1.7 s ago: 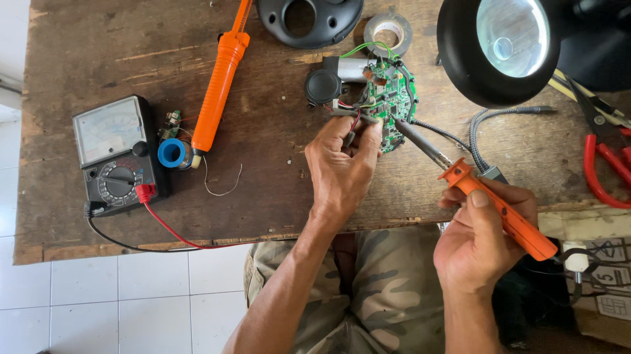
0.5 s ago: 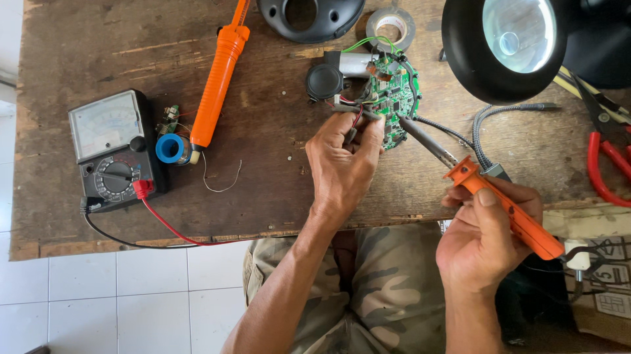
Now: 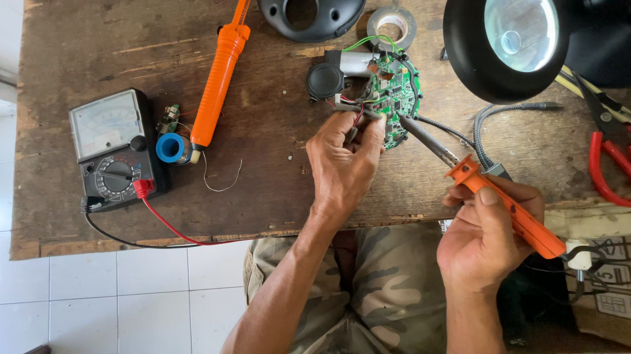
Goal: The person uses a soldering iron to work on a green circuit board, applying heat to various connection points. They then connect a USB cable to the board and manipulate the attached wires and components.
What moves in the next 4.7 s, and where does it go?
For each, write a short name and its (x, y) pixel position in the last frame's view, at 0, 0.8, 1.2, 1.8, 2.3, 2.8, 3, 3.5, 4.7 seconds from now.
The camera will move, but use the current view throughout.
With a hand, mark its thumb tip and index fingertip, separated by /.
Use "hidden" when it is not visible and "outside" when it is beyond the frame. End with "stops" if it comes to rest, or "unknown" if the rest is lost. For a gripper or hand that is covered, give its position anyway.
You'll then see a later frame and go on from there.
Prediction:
left hand: (377, 119)/(370, 146) (378, 118)/(368, 148) (377, 119)/(367, 149) (376, 118)/(370, 131) (375, 118)/(372, 132) (375, 118)/(371, 133) (375, 118)/(372, 131) (376, 119)/(372, 133) (376, 121)/(370, 137)
right hand: (486, 194)/(491, 186) (487, 194)/(490, 186) (490, 196)/(494, 186) (500, 196)/(508, 185) (493, 194)/(499, 186) (492, 194)/(500, 185) (493, 194)/(501, 184) (500, 197)/(504, 192) (492, 197)/(500, 187)

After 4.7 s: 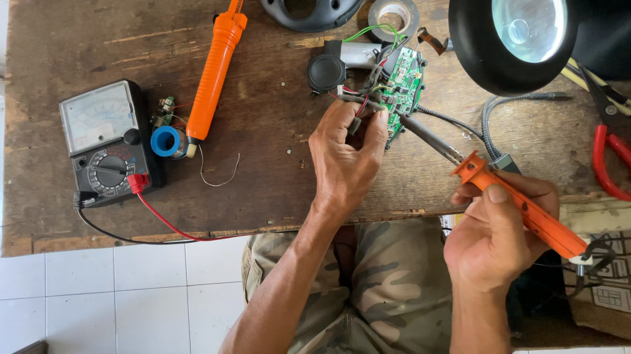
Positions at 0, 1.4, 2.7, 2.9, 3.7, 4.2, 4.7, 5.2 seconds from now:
orange-handled soldering iron: (488, 182) (487, 180) (504, 185) (511, 186) (503, 190) (514, 192) (527, 195) (520, 183)
green circuit board: (402, 89) (402, 89) (406, 104) (398, 118) (397, 132) (397, 134) (409, 139) (389, 89)
left hand: (379, 113)/(372, 130) (379, 115)/(374, 127) (393, 115)/(380, 124) (407, 159)/(374, 116) (383, 143)/(371, 115) (394, 159)/(367, 128) (400, 159)/(388, 136) (383, 95)/(375, 110)
right hand: (497, 192)/(505, 181) (494, 190)/(504, 179) (513, 196)/(517, 190) (525, 200)/(530, 191) (512, 198)/(516, 189) (529, 202)/(531, 190) (552, 208)/(546, 199) (543, 201)/(536, 183)

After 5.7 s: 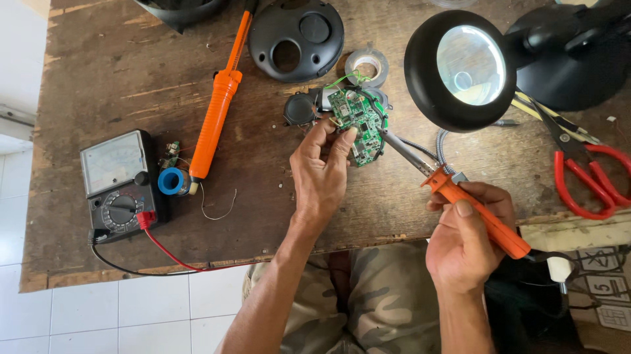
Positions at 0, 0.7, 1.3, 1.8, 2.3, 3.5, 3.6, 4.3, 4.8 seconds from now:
orange-handled soldering iron: (453, 193) (444, 198) (444, 194) stops
left hand: (351, 131)/(353, 126) (354, 142)/(347, 130) (353, 143)/(344, 127) stops
right hand: (464, 207)/(467, 189) (453, 212)/(460, 197) (450, 207)/(460, 193) (441, 203)/(454, 191) stops

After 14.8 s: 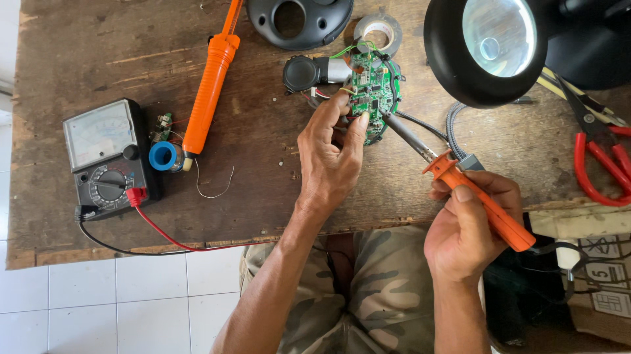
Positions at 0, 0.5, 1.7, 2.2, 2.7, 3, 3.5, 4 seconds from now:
green circuit board: (374, 93) (374, 92) (382, 128) (368, 148) (365, 148) (371, 152) (353, 163) (340, 168)
left hand: (363, 118)/(358, 102) (362, 118)/(356, 100) (376, 140)/(370, 112) (366, 153)/(366, 123) (351, 156)/(361, 123) (353, 158)/(365, 133) (311, 145)/(311, 116) (316, 154)/(303, 124)

